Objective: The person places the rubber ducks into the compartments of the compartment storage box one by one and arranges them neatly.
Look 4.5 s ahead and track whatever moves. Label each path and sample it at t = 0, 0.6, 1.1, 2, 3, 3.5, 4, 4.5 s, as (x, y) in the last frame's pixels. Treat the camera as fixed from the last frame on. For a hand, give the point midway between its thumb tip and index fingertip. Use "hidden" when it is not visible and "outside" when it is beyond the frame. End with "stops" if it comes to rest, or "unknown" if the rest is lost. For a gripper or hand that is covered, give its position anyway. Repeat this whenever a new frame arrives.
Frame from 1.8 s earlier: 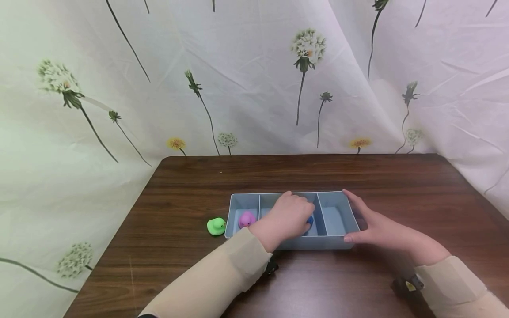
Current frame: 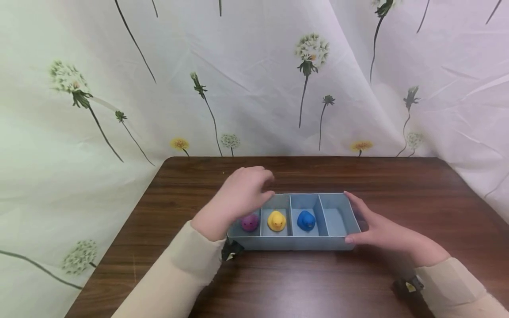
green rubber duck: (219, 226) (219, 226) (219, 226) (222, 230) (220, 219) (218, 213) (218, 212) (221, 204)
left hand: (263, 188) (214, 196) (207, 209) (213, 220) (207, 221) (204, 216) (206, 210) (207, 207)

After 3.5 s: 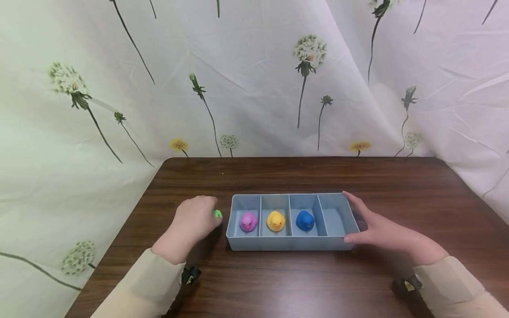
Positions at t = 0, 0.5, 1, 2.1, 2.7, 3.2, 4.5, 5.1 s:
green rubber duck: (217, 214) (217, 212) (220, 205) (230, 200) (249, 198) (269, 199) (315, 205) (331, 209)
left hand: (203, 216) (205, 211) (206, 207) (215, 203) (233, 201) (253, 202) (298, 205) (314, 208)

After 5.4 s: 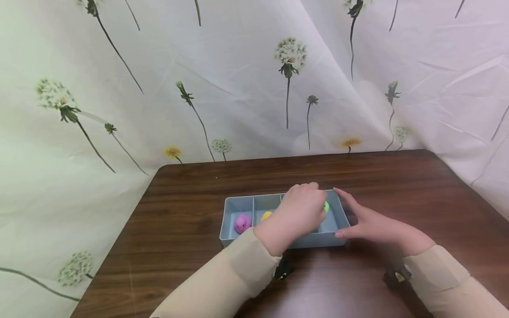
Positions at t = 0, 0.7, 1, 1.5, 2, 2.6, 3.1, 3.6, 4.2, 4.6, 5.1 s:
green rubber duck: (326, 207) (332, 211) (334, 212) (336, 214) hidden hidden hidden hidden hidden hidden hidden
left hand: (308, 208) (314, 214) (317, 215) (320, 218) stops

